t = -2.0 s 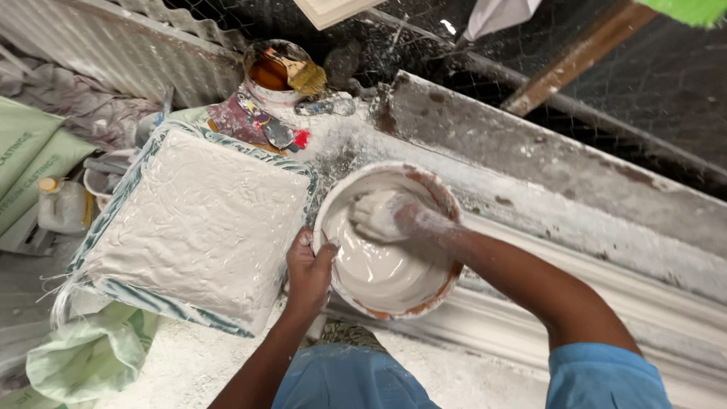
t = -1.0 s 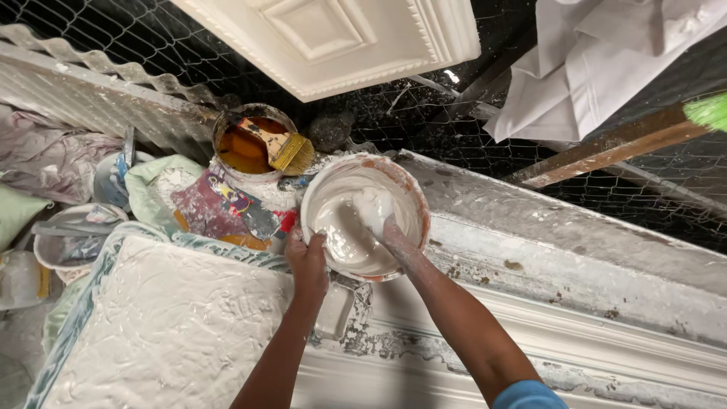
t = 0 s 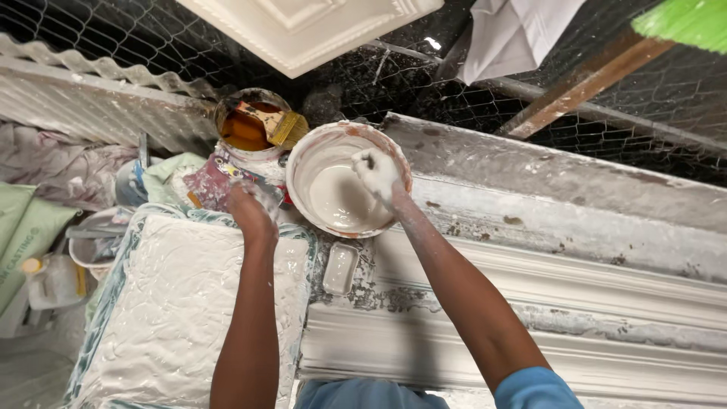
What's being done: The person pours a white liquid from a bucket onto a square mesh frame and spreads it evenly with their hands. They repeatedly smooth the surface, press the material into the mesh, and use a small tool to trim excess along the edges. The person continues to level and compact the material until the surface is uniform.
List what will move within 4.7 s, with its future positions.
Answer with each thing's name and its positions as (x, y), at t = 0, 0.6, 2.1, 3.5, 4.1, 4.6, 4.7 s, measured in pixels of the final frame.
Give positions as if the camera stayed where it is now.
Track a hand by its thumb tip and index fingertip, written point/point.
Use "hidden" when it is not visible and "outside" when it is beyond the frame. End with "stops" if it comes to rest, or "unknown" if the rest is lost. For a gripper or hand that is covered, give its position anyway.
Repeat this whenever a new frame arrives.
small wire loop: hidden hidden outside outside outside (202, 397) (184, 388)
left hand: (234, 179)/(251, 184) (292, 162)/(286, 149) (505, 274)/(496, 253) outside outside outside outside/(169, 400)
right hand: (354, 160)/(352, 159) (498, 194)/(492, 193) outside outside outside (230, 388)/(218, 378) (207, 379)/(192, 366)

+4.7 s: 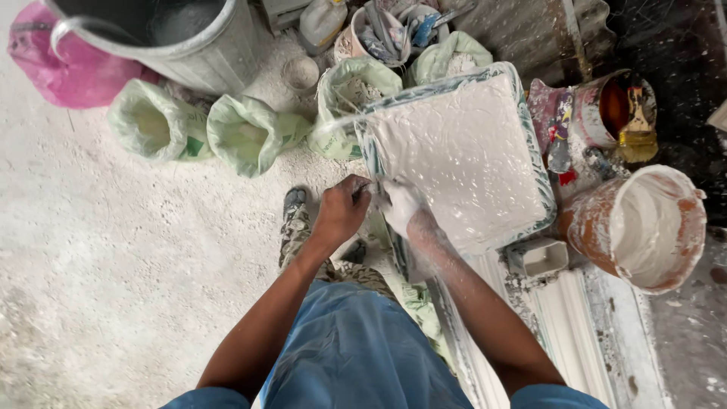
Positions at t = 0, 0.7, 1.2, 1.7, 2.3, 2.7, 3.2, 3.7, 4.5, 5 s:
small wire loop: (373, 185) (354, 125) (352, 125) (356, 123) (363, 120) (364, 119) (360, 133) (360, 137) hidden hidden
bunch of white fiber strands: (334, 126) (364, 107) (360, 104) (378, 117) (386, 123) (383, 126) (389, 126) (416, 143) stops
left hand: (368, 190)/(367, 180) (353, 124)/(349, 117) (348, 124)/(354, 117) (349, 126)/(354, 113) (344, 124)/(366, 118) (347, 121)/(367, 116) (347, 132)/(372, 139) (354, 139)/(368, 144) (348, 123)/(358, 97) (337, 121)/(340, 118)
right hand: (379, 197)/(381, 178) (360, 161)/(369, 136) (350, 139)/(352, 141) (395, 137)/(398, 129) (396, 130)/(391, 134) (374, 141)/(382, 136) (403, 140)/(401, 140) (492, 184)/(499, 180) (371, 148)/(378, 142) (352, 156)/(374, 143)

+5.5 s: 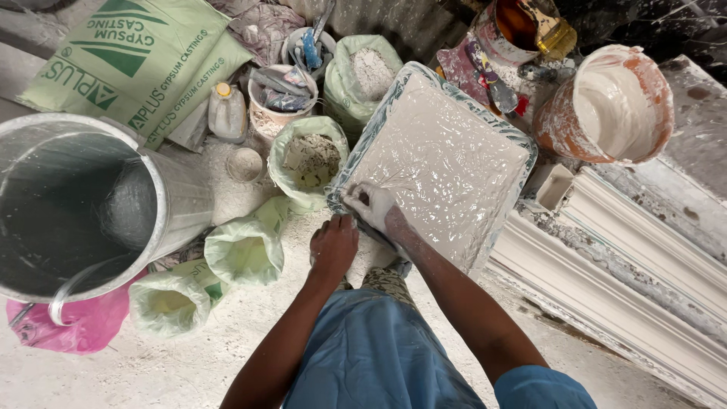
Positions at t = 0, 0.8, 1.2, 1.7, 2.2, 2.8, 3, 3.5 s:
left hand: (354, 230)/(348, 221) (351, 226)/(345, 211) (336, 215)/(338, 206) (332, 213)/(320, 196) (330, 213)/(322, 201) (323, 210)/(320, 196) (325, 211)/(325, 198) (336, 207)/(345, 205)
right hand: (344, 201)/(353, 200) (378, 191)/(374, 187) (389, 208)/(381, 186) (344, 210)/(345, 199) (369, 203)/(370, 194) (343, 208)/(343, 200) (356, 202)/(359, 193) (365, 191)/(365, 181)

